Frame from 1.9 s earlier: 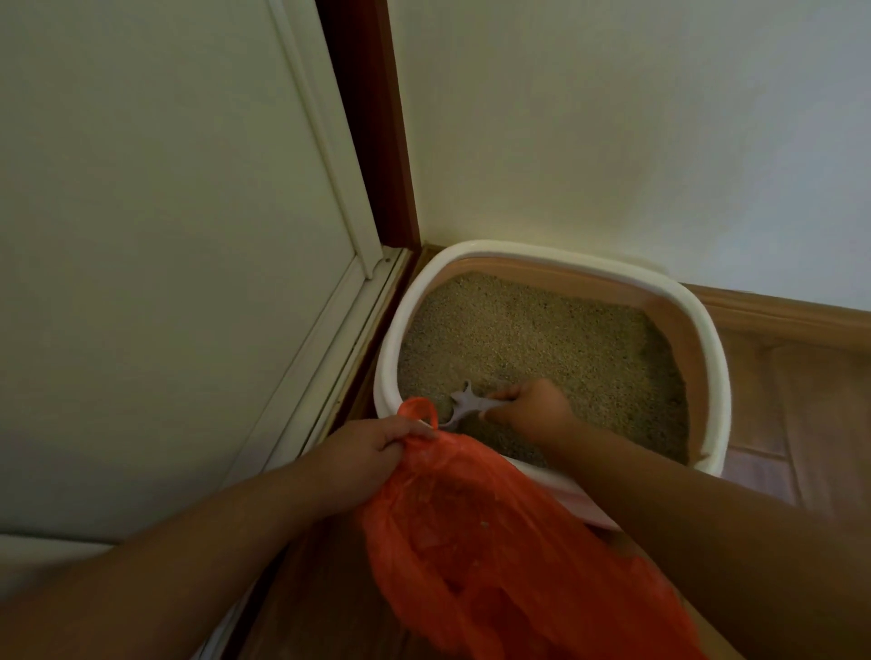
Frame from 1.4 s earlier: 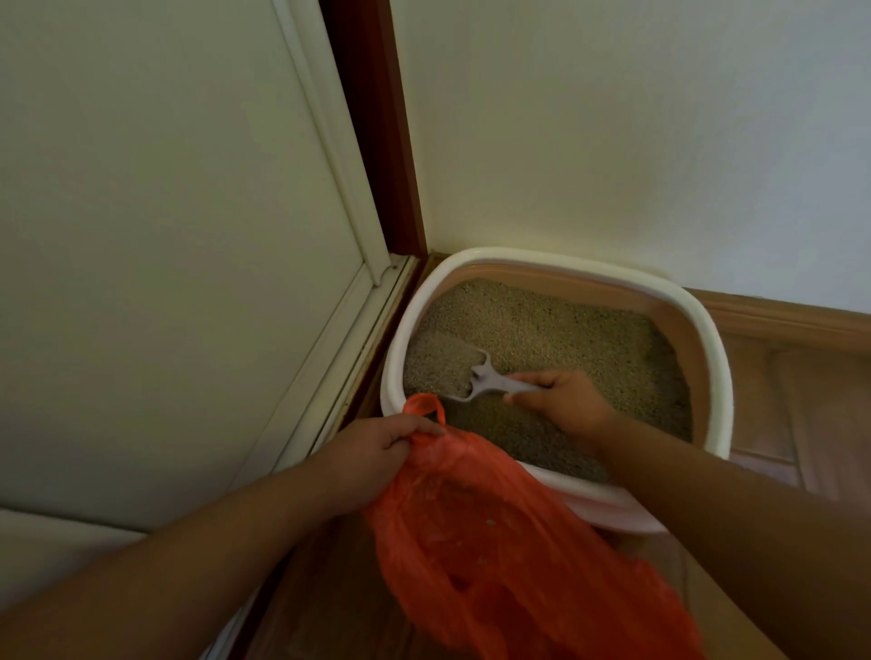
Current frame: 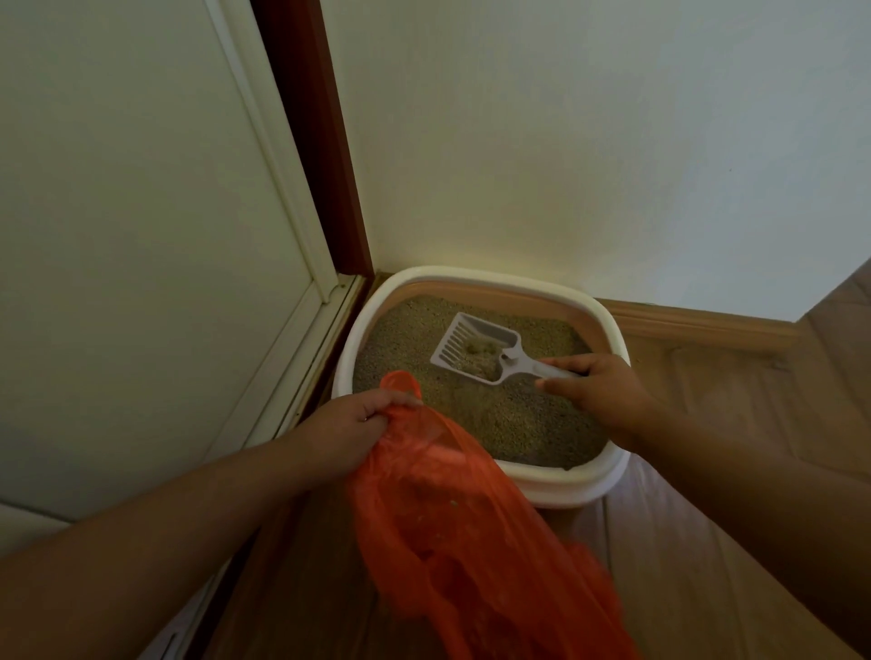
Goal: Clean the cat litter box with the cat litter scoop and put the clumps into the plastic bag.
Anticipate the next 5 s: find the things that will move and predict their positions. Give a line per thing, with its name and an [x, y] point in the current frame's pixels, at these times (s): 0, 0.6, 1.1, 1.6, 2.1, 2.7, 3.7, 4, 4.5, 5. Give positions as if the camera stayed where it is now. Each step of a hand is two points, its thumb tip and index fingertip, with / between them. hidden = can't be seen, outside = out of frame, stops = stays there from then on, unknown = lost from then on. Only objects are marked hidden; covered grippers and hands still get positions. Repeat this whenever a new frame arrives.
gray slotted litter scoop: [504, 358] [504, 361] [515, 365] [488, 457] [498, 433] [476, 480] [477, 459] [484, 438] [468, 469] [471, 448]
red plastic bag: [476, 533] [477, 535] [488, 545] [497, 560] [530, 554] [530, 543] [507, 553] [498, 556] [502, 548] [503, 547]
left hand: [387, 411]/[426, 403] [410, 433]/[424, 384] [379, 419]/[407, 423] [397, 451]/[420, 383] [379, 451]/[426, 382] [370, 432]/[409, 346] [385, 423]/[397, 364] [385, 429]/[395, 365] [387, 420]/[399, 356] [385, 421]/[393, 354]
right hand: [542, 386]/[539, 365] [543, 386]/[540, 364] [575, 390]/[558, 365] [547, 449]/[526, 432] [538, 423]/[528, 411] [517, 460]/[506, 460] [524, 451]/[514, 442] [535, 435]/[515, 416] [507, 453]/[495, 454] [518, 445]/[508, 433]

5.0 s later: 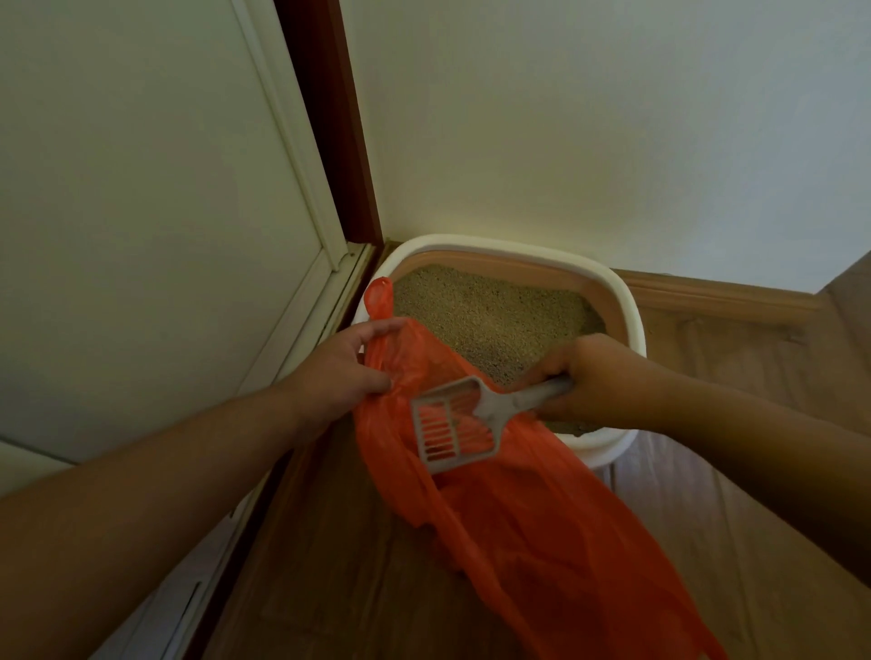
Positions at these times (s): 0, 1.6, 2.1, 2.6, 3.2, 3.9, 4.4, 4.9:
gray slotted litter scoop: [485, 412] [591, 362] [585, 351] [581, 342] [557, 315] [578, 356] [575, 380] [512, 392]
red plastic bag: [514, 506] [485, 476] [471, 463] [482, 451] [473, 457] [486, 469] [481, 475] [469, 480]
left hand: [399, 385]/[406, 319] [413, 373]/[420, 307] [411, 372]/[416, 308] [417, 381]/[423, 317] [406, 390]/[402, 335] [402, 385]/[400, 329] [400, 396]/[401, 337] [388, 413]/[394, 367]
right hand: [532, 410]/[521, 397] [583, 385]/[590, 388] unknown

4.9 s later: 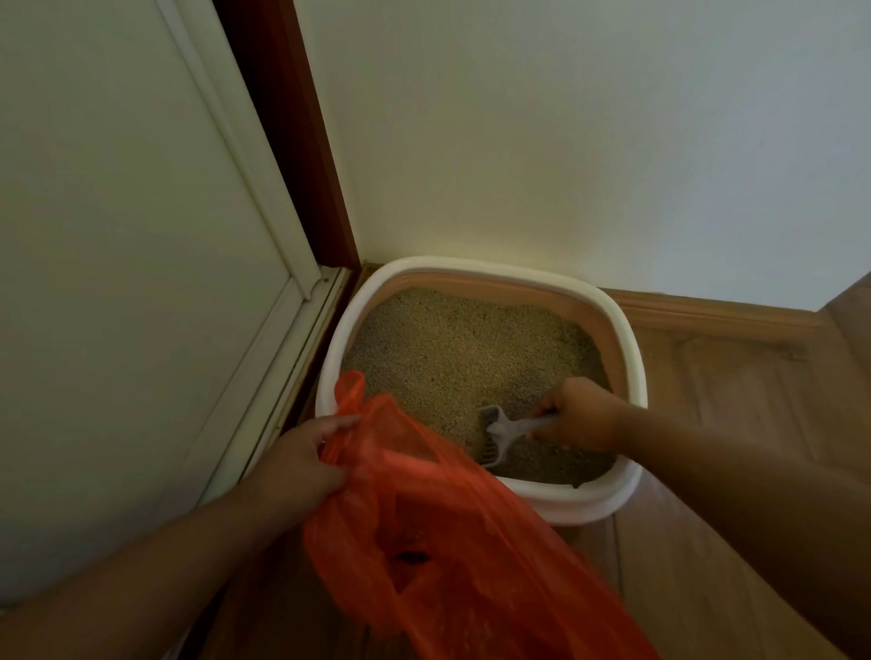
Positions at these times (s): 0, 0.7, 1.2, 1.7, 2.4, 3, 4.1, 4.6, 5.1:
gray slotted litter scoop: [502, 431] [413, 414] [494, 363] [527, 368] [527, 365] [543, 357] [508, 390] [488, 464] [463, 470]
red plastic bag: [456, 551] [435, 537] [451, 538] [472, 564] [477, 570] [481, 574] [499, 570] [505, 576] [512, 576]
left hand: [361, 478]/[369, 415] [327, 491]/[357, 445] [356, 481]/[377, 424] [375, 469]/[394, 402] [358, 467]/[373, 397] [375, 464]/[372, 385] [388, 431]/[381, 351] [363, 433]/[377, 351] [352, 423]/[382, 370]
right hand: [533, 432]/[529, 426] [437, 429]/[433, 421] [539, 385]/[535, 371] [569, 395]/[566, 378] [571, 392]/[568, 373] [591, 383]/[585, 367] [578, 406]/[557, 379] [548, 457]/[526, 436] [503, 454]/[482, 440]

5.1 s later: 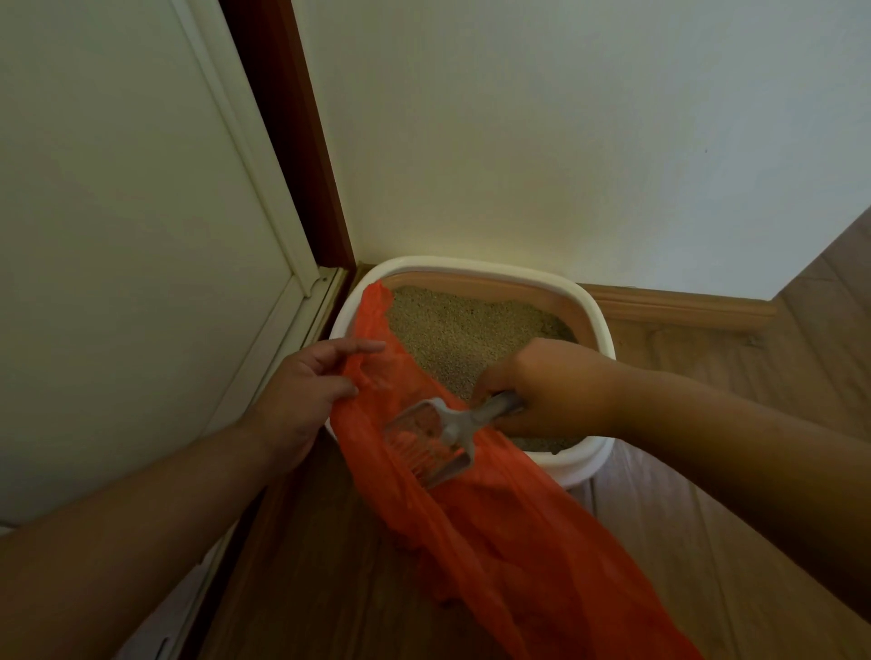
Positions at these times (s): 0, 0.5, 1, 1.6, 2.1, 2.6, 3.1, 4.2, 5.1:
gray slotted litter scoop: [453, 430] [478, 338] [568, 362] [548, 389] [518, 358] [521, 342] [505, 341] [431, 430] [487, 372]
red plastic bag: [497, 520] [477, 503] [469, 500] [461, 497] [460, 497] [461, 499] [468, 504] [477, 518] [452, 509]
left hand: [354, 395]/[381, 347] [343, 392]/[360, 345] [350, 402]/[369, 355] [363, 407]/[375, 362] [360, 407]/[377, 360] [362, 405]/[377, 357] [354, 405]/[371, 355] [329, 420]/[357, 354] [353, 436]/[366, 377]
right hand: [487, 415]/[469, 405] [530, 339]/[523, 321] [585, 353]/[588, 341] [574, 389]/[582, 383] [560, 383]/[560, 375] [563, 367]/[564, 355] [560, 366]/[558, 349] [487, 441]/[474, 431] [522, 388]/[530, 385]

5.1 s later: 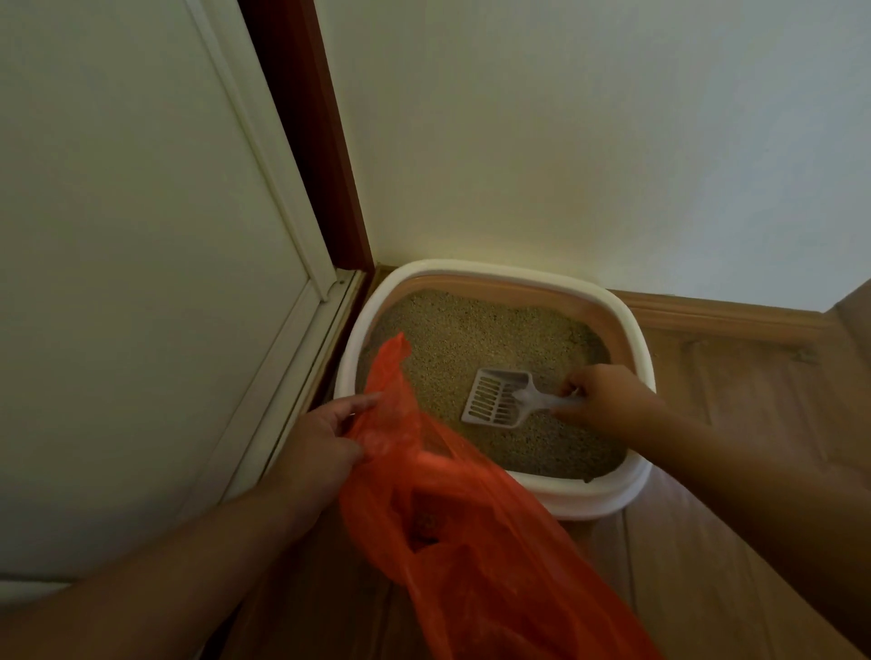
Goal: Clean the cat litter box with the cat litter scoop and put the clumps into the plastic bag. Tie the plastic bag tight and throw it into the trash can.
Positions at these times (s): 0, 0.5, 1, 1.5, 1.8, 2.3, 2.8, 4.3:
gray slotted litter scoop: [520, 400] [545, 427] [599, 460] [599, 460] hidden hidden hidden hidden
red plastic bag: [476, 544] [504, 564] [527, 622] [598, 638] [642, 623] outside [716, 633] outside
left hand: [371, 459]/[386, 396] [441, 414]/[455, 376] [486, 466]/[479, 411] [622, 529]/[606, 525] outside/[621, 446] [726, 530]/[748, 511] [657, 428]/[661, 433] outside/[853, 401]
right hand: [551, 407]/[560, 404] [583, 450]/[583, 419] [527, 571]/[559, 496] [686, 473]/[677, 417] [728, 491]/[716, 446] [703, 485]/[663, 430] [792, 395]/[753, 335] outside/[810, 325]

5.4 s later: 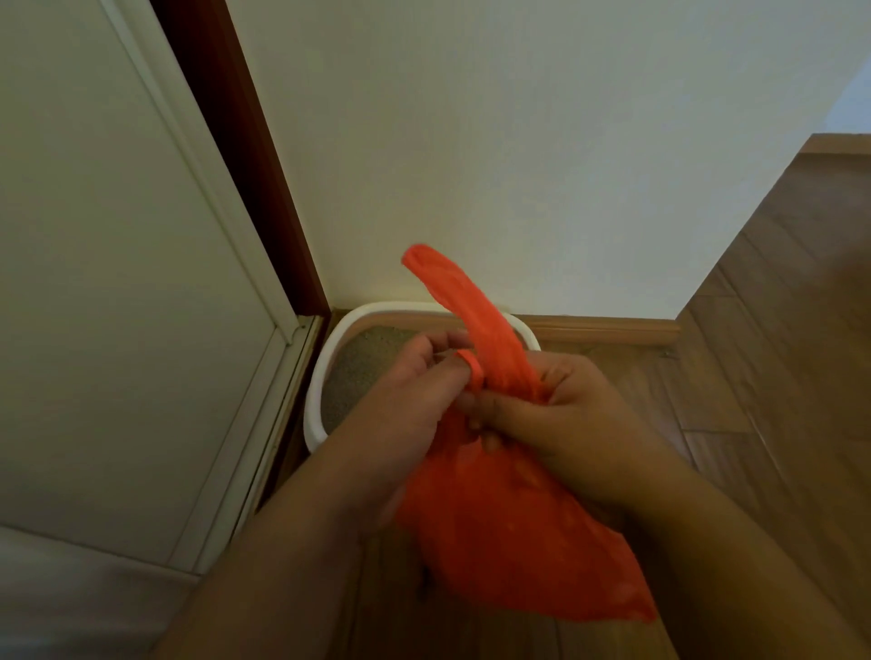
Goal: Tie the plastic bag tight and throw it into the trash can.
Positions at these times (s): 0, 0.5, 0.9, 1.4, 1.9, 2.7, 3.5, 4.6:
red plastic bag: [514, 510] [539, 485] [525, 516] [530, 528] [524, 516] [503, 489] [504, 494] [510, 468]
left hand: [480, 360]/[488, 350] [459, 339]/[482, 370] [442, 317]/[475, 344] [491, 356]/[499, 289] [504, 363]/[505, 333] [473, 337]/[473, 331] [454, 345]/[459, 352] [410, 318]/[443, 321]
right hand: [465, 390]/[465, 411] [576, 299]/[571, 333] [543, 343]/[526, 322] [472, 362]/[449, 353] [505, 323]/[480, 323] [465, 398]/[461, 330] [474, 421]/[445, 364] [537, 307]/[507, 321]

